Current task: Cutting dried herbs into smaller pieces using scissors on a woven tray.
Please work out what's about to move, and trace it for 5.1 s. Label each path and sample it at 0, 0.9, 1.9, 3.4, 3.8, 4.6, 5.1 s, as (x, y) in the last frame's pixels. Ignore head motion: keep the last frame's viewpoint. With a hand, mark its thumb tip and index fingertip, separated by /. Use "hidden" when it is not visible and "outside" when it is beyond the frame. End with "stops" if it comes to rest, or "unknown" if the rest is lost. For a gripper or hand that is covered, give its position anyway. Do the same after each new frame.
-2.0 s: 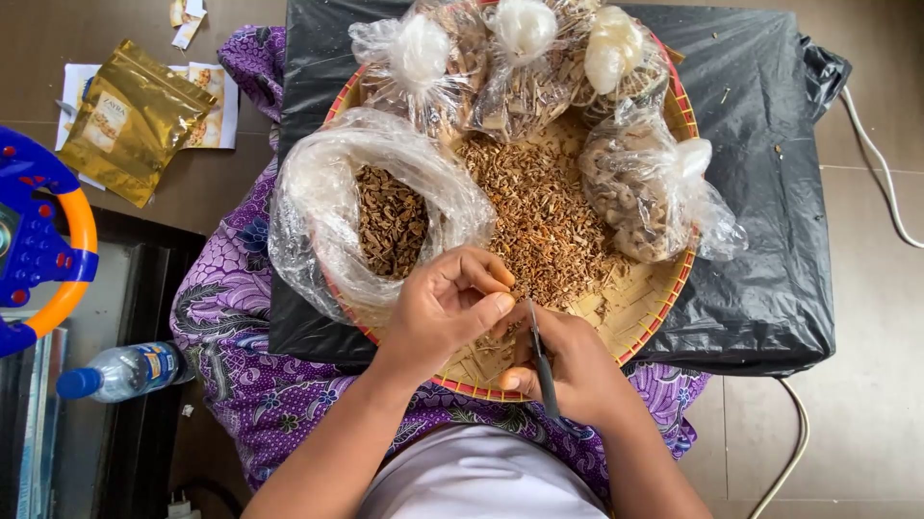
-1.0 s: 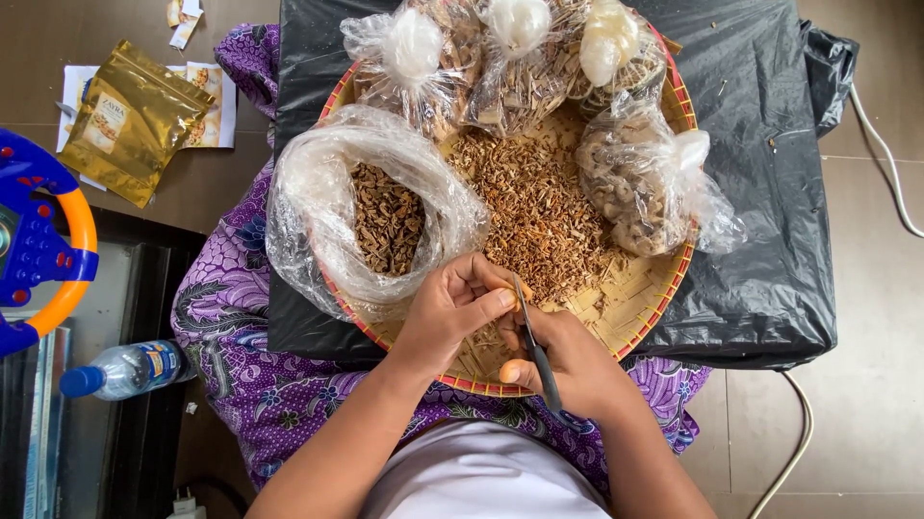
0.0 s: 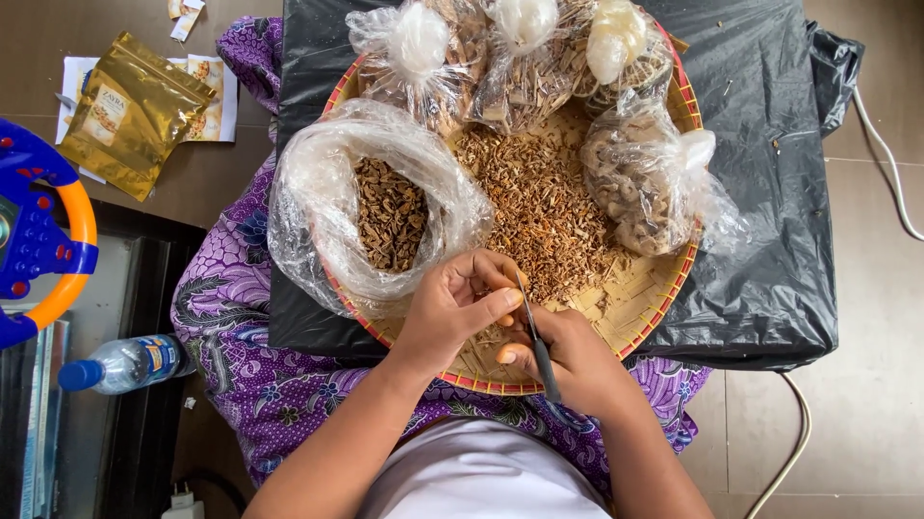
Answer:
small dried herb piece: hidden hidden (482, 265) (521, 289) stops
left hand: (518, 300)/(511, 294) (401, 234)/(412, 217) (473, 274)/(476, 267) (512, 296)/(510, 286) (508, 293)/(507, 283) (510, 291)/(510, 283) (505, 285)/(510, 285)
right hand: (499, 353)/(520, 355) (494, 350)/(506, 336) (493, 349)/(504, 334) (498, 353)/(520, 339) (497, 351)/(527, 346) (495, 361)/(525, 345) (495, 347)/(521, 342)

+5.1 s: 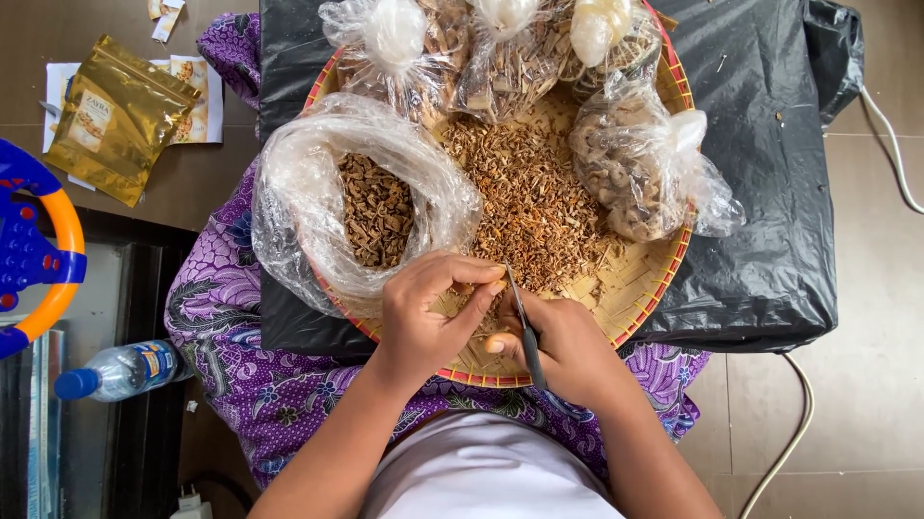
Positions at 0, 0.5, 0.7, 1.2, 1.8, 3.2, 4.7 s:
black-handled scissors: (528, 333) (527, 337) (527, 334) (544, 326) (558, 312) (526, 332) (527, 338)
left hand: (492, 279)/(498, 279) (493, 278)/(501, 278) (493, 277)/(499, 276) (485, 276)/(488, 269) (509, 348)/(502, 339) (499, 277)/(499, 268) (498, 280)/(495, 280)
right hand: (487, 342)/(513, 335) (484, 353)/(517, 336) (485, 345)/(516, 337) (500, 334)/(519, 330) (519, 306)/(525, 302) (487, 344)/(501, 319) (483, 360)/(515, 340)

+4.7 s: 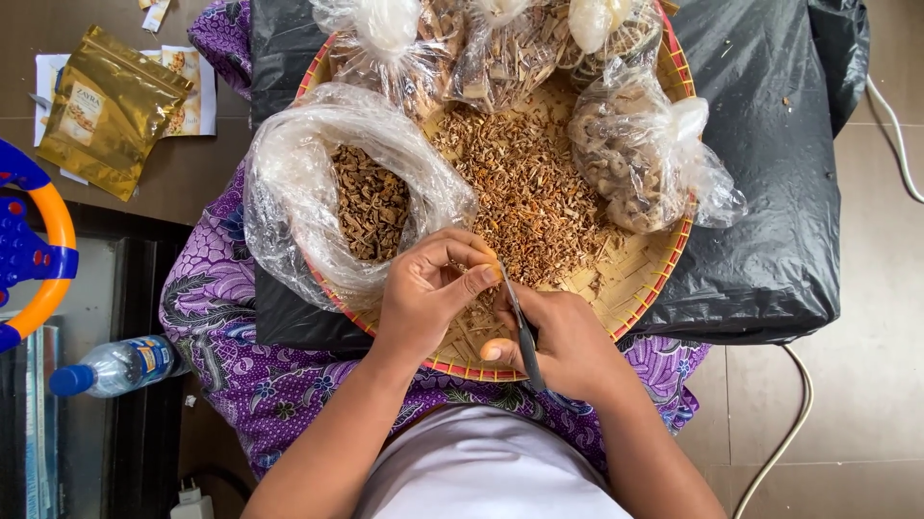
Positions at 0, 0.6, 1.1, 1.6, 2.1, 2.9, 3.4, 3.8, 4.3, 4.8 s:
small dried herb piece: hidden hidden hidden hidden (407, 210) (512, 274) stops
left hand: (495, 273)/(492, 272) (364, 207)/(387, 206) (344, 206)/(373, 204) (353, 177)/(365, 165) (395, 206)/(406, 204) (497, 288)/(505, 274) (495, 286)/(501, 274) (496, 288)/(502, 275) (494, 285)/(499, 275) (500, 290)/(502, 279)
right hand: (480, 354)/(513, 333) (482, 340)/(501, 322) (481, 342)/(496, 321) (483, 342)/(495, 322) (481, 342)/(495, 319) (488, 351)/(510, 325) (488, 352)/(516, 333) stops

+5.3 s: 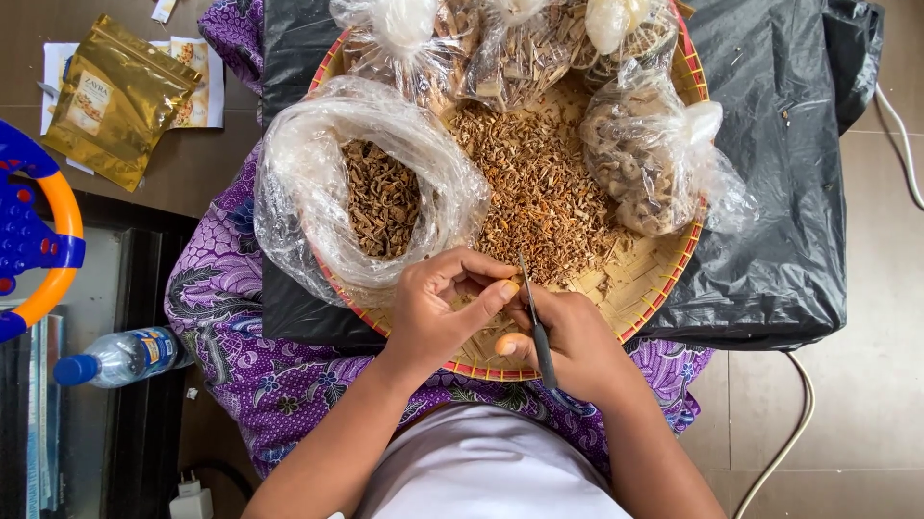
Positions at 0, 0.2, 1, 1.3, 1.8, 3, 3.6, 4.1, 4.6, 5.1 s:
left hand: (510, 294)/(513, 280) (512, 293)/(514, 284) (513, 293)/(514, 283) (512, 293)/(513, 283) (509, 284)/(511, 281) (503, 272)/(510, 271) (506, 277)/(506, 271) (504, 281)/(505, 279) stops

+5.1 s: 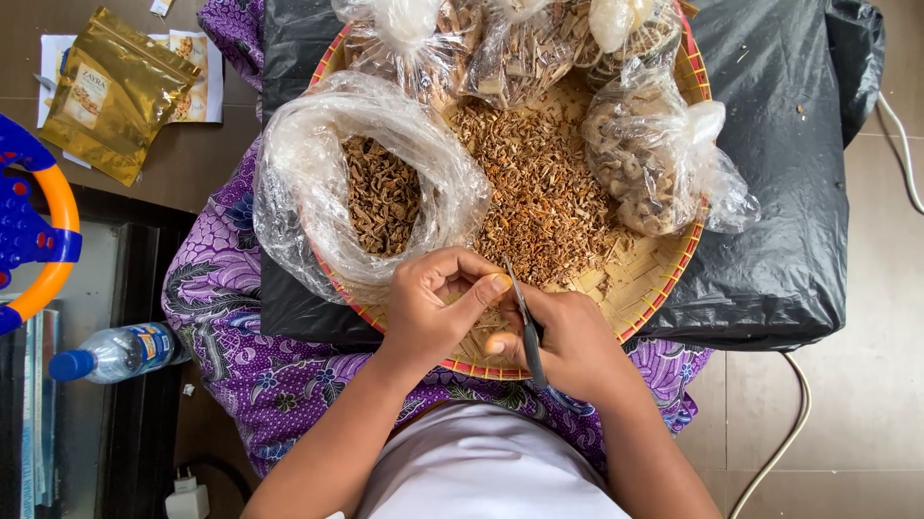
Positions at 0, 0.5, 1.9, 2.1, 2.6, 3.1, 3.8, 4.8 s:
left hand: (499, 282)/(499, 285) (493, 274)/(496, 278) (380, 208)/(394, 198) (397, 218)/(404, 212) (383, 222)/(383, 221) (491, 283)/(500, 277) (501, 280)/(511, 272) (499, 278)/(506, 271)
right hand: (485, 350)/(519, 334) (491, 335)/(520, 335) (488, 346)/(498, 322) (488, 346)/(498, 322) (488, 347)/(496, 322) (489, 361)/(505, 320) (490, 349)/(518, 330) (487, 347)/(520, 332)

